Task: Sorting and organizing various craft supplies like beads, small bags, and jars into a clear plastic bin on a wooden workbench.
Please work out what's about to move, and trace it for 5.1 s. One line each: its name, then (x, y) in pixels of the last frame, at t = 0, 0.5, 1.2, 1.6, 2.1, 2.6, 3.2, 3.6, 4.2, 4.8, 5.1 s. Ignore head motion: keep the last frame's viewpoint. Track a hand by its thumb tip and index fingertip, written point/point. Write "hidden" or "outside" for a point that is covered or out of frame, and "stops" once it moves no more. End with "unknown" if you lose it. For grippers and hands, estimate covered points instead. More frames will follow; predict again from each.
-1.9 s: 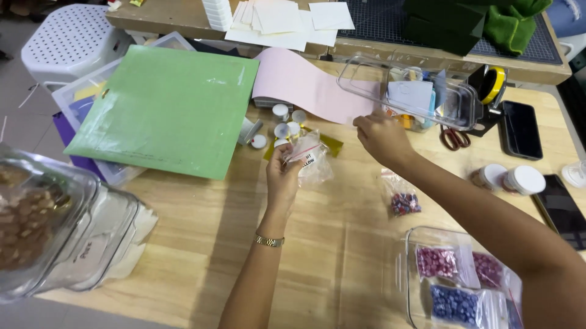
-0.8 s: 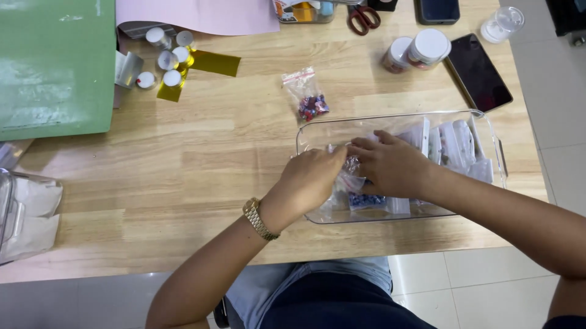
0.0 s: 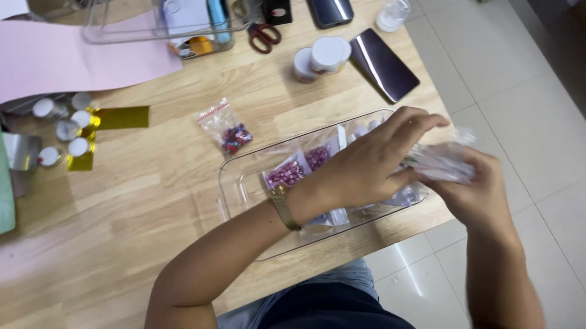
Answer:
bunch of empty clear zip bags: (441, 163) (397, 252) (415, 240) (352, 171) (353, 189) (331, 164) (327, 178) stops
clear plastic bin: (320, 183) (320, 183) (321, 213) (307, 220) (311, 226) (305, 224) (307, 230) (305, 223) stops
small zip bag of red and purple beads: (227, 130) (227, 130) (227, 130) (227, 130) (227, 130) (227, 130) (227, 130) (276, 138) (330, 162) (341, 180) (313, 181)
stack of bead-filled zip bags: (325, 174) (338, 190) (305, 228) (296, 236) (297, 242) (292, 242) (294, 248) (296, 249) (299, 249) (274, 240) (274, 240)
left hand: (418, 164)/(437, 127) (401, 185)/(386, 171) (351, 216)/(339, 208) (350, 216)/(342, 207) (340, 226)/(340, 221) (334, 225)/(325, 221) (340, 219)/(335, 203) (338, 222)/(340, 199) (340, 223)/(325, 217) (123, 156)/(124, 139) (141, 153)/(138, 139)
right hand: (419, 176)/(426, 161) (419, 241)/(396, 239) (415, 234)/(401, 223) (382, 186)/(367, 168) (339, 170)/(333, 169) (344, 202)/(345, 196) (254, 143)/(235, 116) (281, 151)/(269, 150) (342, 177)/(334, 179) (352, 186)/(343, 182) (327, 186)/(320, 186)

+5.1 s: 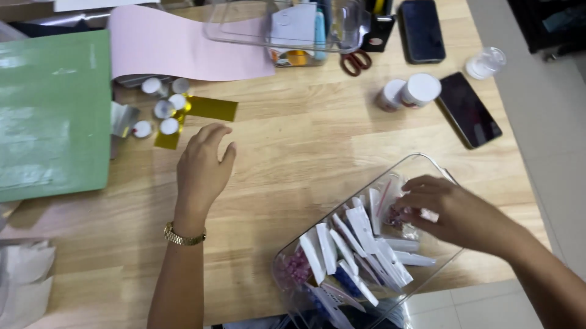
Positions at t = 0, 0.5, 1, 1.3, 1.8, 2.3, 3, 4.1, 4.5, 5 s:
stack of bead-filled zip bags: (346, 256) (353, 272) (351, 271) (346, 274) (347, 271) (349, 267) (306, 237) stops
white-lidded jar with brown contents: (392, 95) (396, 94) (415, 122) (399, 191) (399, 184) (399, 184) (399, 184) hidden hidden hidden
white-lidded labeled jar: (420, 90) (433, 105) (449, 123) (442, 159) (431, 212) (416, 223) (428, 217) hidden hidden hidden
white-lidded jar with pink contents: (428, 88) (428, 88) (428, 88) (428, 88) (428, 88) (428, 88) (428, 88) (425, 188) (418, 172) (418, 172)
clear jar with white lid: (485, 63) (485, 63) (485, 63) (485, 63) (485, 63) (485, 63) (503, 52) (434, 210) stops
left hand: (235, 146)/(233, 132) (399, 216)/(400, 215) (407, 244)/(385, 229) (416, 266)/(387, 234) (413, 255)/(389, 224) (411, 266)/(397, 218) (400, 219)/(399, 179) (419, 194)/(424, 180) (370, 170)/(365, 136) (155, 139)/(141, 116)
right hand: (405, 216)/(397, 214) (390, 114)/(385, 67) (419, 137)/(414, 111) (418, 189)/(414, 188) (431, 226)/(420, 194) (427, 231)/(419, 209) (480, 63)/(507, 41) (447, 235)/(460, 216) (472, 202)/(479, 194) (212, 131)/(188, 119)

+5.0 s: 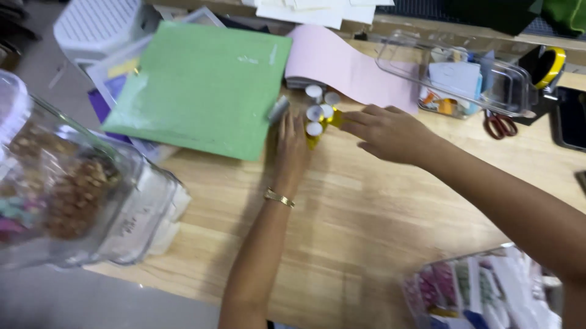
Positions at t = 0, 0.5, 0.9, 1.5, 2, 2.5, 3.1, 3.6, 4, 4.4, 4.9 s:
bunch of small white-capped vials: (311, 126) (307, 119) (306, 116) hidden hidden hidden hidden hidden hidden (308, 117) (414, 181)
bunch of small white-capped vials: (320, 99) (324, 107) (321, 106) (330, 97) (330, 92) hidden hidden hidden hidden (474, 145) outside
left hand: (300, 137)/(300, 114) (316, 132)/(316, 118) (313, 123)/(311, 107) (317, 98)/(320, 84) (309, 107)/(316, 94) (303, 115)/(317, 103) (307, 105)/(317, 101) (301, 117)/(312, 102) (299, 120)/(310, 106) (306, 129)/(315, 118) (411, 194)/(425, 181)
right hand: (364, 146)/(347, 129) (329, 120)/(318, 107) (321, 126)/(320, 105) (335, 108)/(328, 91) (333, 111)/(331, 96) (333, 107)/(335, 108) (327, 109)/(323, 109) (324, 112)/(324, 107) (329, 110)/(325, 104) (458, 151)/(437, 147) (559, 281)/(536, 253)

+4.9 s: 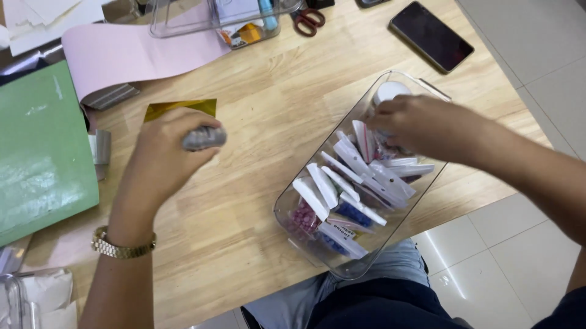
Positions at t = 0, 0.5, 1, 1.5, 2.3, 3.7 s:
bunch of small white-capped vials: (203, 139) (362, 130) (371, 127) (379, 125) hidden (380, 113)
bunch of small white-capped vials: (385, 139) (403, 139) (421, 126) stops
left hand: (219, 150)/(222, 130) (355, 138)/(375, 128) (372, 149)/(380, 124) (364, 140)/(382, 114) (388, 138)/(415, 129) (227, 247)/(213, 218)
right hand: (392, 138)/(367, 125) (413, 151)/(394, 123) (472, 148)/(457, 128) (488, 149)/(477, 130) (494, 155)/(483, 137) unknown

